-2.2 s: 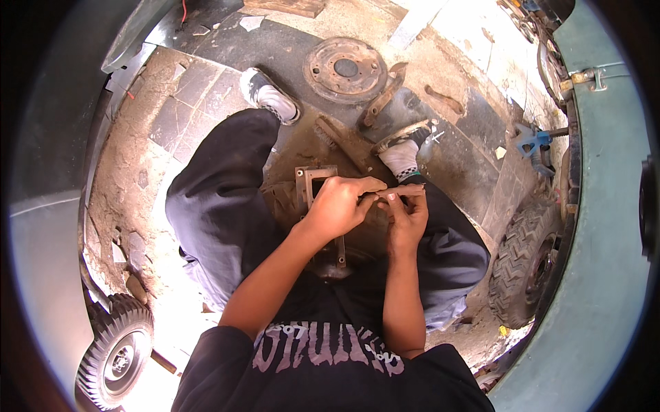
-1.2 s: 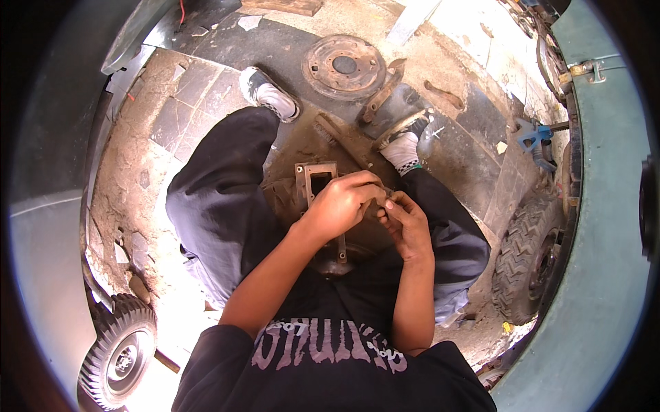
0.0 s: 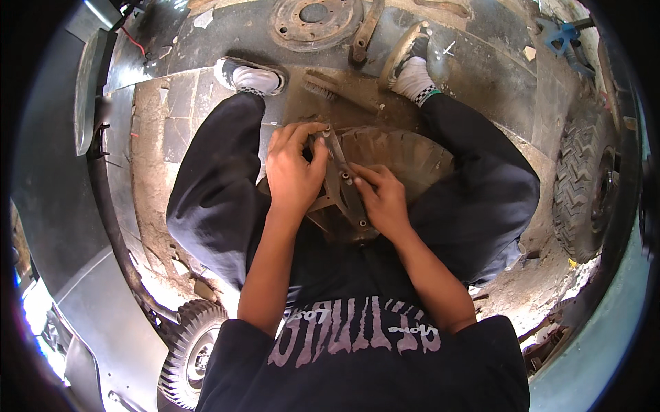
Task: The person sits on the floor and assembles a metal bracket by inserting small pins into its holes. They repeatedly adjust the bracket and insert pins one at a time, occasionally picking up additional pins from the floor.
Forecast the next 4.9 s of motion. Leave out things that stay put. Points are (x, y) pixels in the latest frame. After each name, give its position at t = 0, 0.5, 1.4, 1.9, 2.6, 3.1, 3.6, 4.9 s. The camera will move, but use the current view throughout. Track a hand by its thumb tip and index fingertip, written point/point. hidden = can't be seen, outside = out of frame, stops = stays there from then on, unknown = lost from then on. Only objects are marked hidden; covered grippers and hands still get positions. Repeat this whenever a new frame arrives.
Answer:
rusty metal bracket: (333, 185) (328, 186) (325, 184) (306, 185) (349, 177) (337, 180) (348, 182) (352, 181)
small folded piece of brown sandpaper: (351, 171) (341, 190) (334, 164) (344, 171) (415, 156) (385, 168) (379, 130) hidden
left hand: (318, 139)/(320, 128) (312, 142)/(314, 132) (311, 142)/(314, 131) (276, 175)/(250, 154) (314, 161)/(311, 141) (318, 148)/(300, 136) (363, 134)/(343, 123) (367, 133)/(343, 120)
right hand: (360, 180)/(354, 163) (348, 203)/(338, 188) (341, 175)/(331, 160) (353, 179)/(346, 164) (416, 169)/(414, 152) (389, 178)/(387, 163) (378, 137)/(374, 126) (376, 149)/(372, 137)

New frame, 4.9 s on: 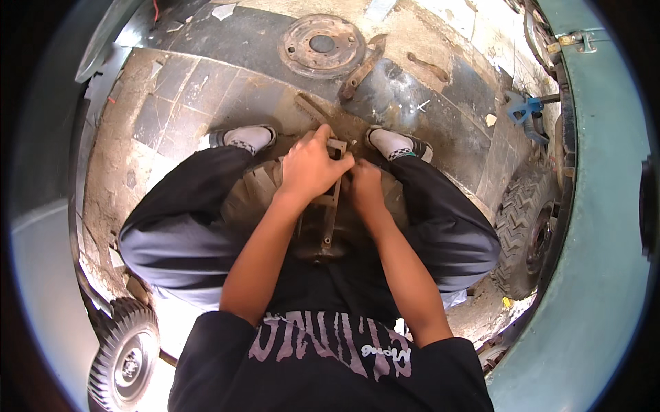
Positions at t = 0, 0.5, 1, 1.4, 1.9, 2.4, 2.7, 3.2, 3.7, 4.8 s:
small folded piece of brown sandpaper: hidden hidden (336, 178) (339, 161) hidden hidden hidden hidden hidden hidden
right hand: (344, 176)/(343, 165) (337, 174)/(338, 167) (333, 176)/(335, 170) (335, 166)/(336, 159) (336, 177)/(333, 168) (336, 173)/(333, 165) (340, 165)/(336, 156) (337, 182)/(334, 174) (340, 189)/(340, 185) (338, 184)/(338, 177)

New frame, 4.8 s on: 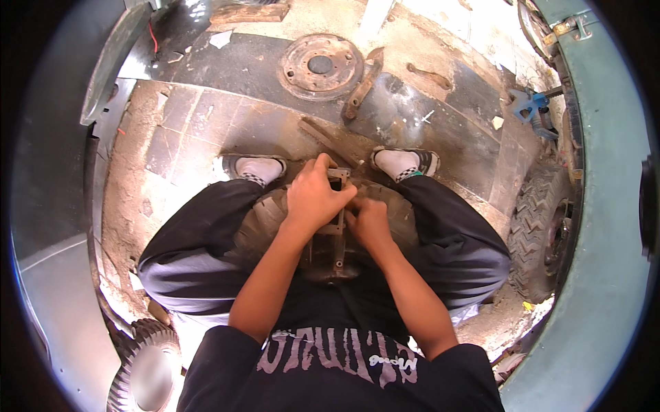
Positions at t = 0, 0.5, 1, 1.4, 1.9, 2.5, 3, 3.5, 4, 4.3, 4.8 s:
right hand: (348, 206)/(347, 199) (347, 200)/(346, 195) (344, 193)/(345, 189) (347, 186)/(345, 179) (349, 203)/(347, 196) (346, 186)/(346, 182) (345, 202)/(346, 199) (346, 193)/(346, 189) (347, 189)/(347, 184) (347, 186)/(348, 180) (346, 195)/(347, 190)

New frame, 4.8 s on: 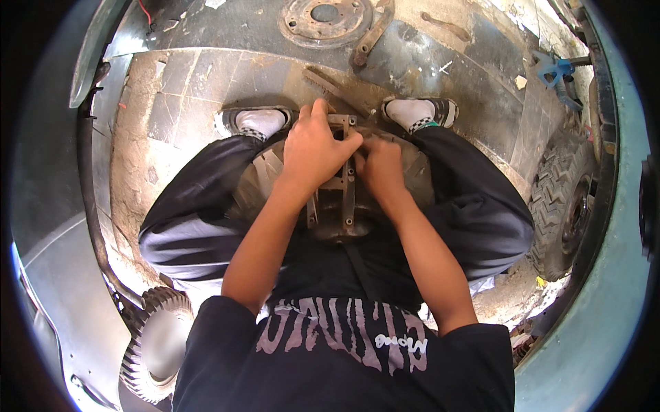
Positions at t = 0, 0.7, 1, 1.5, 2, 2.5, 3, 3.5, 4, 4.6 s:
small folded piece of brown sandpaper: hidden (358, 137) (357, 130) (352, 131) (364, 132) (367, 144) (366, 148) (365, 152) (364, 156) (362, 146)
left hand: (351, 133)/(323, 116) (346, 131)/(322, 115) (343, 131)/(321, 116) (348, 125)/(315, 108) (359, 122)/(325, 106) (359, 127)/(325, 107) stops
right hand: (355, 147)/(356, 142) (358, 142)/(358, 135) (358, 130)/(359, 126) (353, 136)/(354, 132) (368, 143)/(371, 135) (367, 155)/(367, 150) (359, 154)/(360, 146) (360, 146)/(359, 139) (367, 163)/(363, 156) (363, 158)/(361, 151)

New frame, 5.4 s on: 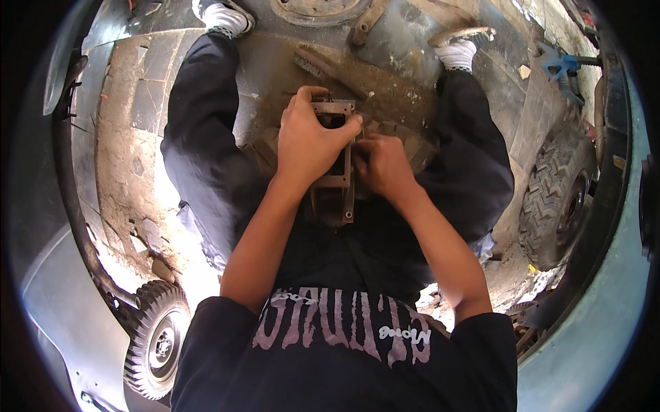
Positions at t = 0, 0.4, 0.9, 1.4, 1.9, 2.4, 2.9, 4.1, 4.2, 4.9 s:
rusty metal bracket: (334, 168) (334, 169) (333, 167) (333, 164) (334, 164) (333, 164) (331, 163) (333, 164) (332, 162) (331, 143)
small folded piece of brown sandpaper: hidden hidden hidden hidden (357, 112) (349, 168) (351, 167) (349, 192) (348, 168) hidden
left hand: (356, 120)/(321, 96) (358, 119)/(322, 94) (355, 116)/(319, 91) (356, 113)/(320, 90) (354, 112)/(318, 89) (355, 113)/(318, 90) (353, 111)/(316, 89) (355, 110)/(319, 89) (354, 111)/(319, 89) (358, 97)/(321, 77)
right hand: (357, 154)/(354, 146) (354, 147)/(354, 140) (356, 148)/(356, 140) (354, 136)/(356, 129) (358, 116)/(360, 109) (350, 176)/(352, 168) (354, 177)/(352, 167) (352, 190)/(350, 182) (350, 178)/(349, 171) (355, 188)/(356, 183)

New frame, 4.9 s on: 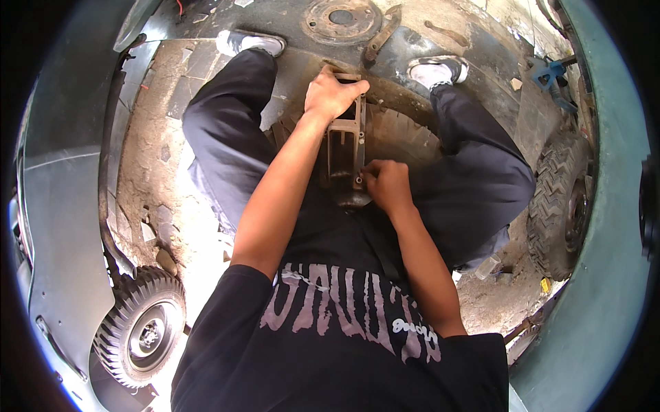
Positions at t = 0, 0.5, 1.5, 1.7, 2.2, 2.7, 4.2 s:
rusty metal bracket: (345, 128) (347, 134) (320, 129) (318, 128) (320, 129) stops
small folded piece of brown sandpaper: hidden hidden (371, 151) (370, 147) (367, 145) (359, 135) (360, 132)
left hand: (367, 86)/(339, 76) (368, 92)/(339, 80) (302, 90)/(296, 85) (293, 88)/(290, 86) (298, 86)/(294, 86) (297, 88)/(292, 87) (309, 91)/(301, 88)
right hand: (365, 169)/(366, 166) (366, 157)/(365, 153) (372, 154)/(371, 155) (372, 148)/(371, 147) (370, 143)/(370, 141) (359, 136)/(360, 132) (363, 134)/(363, 124)

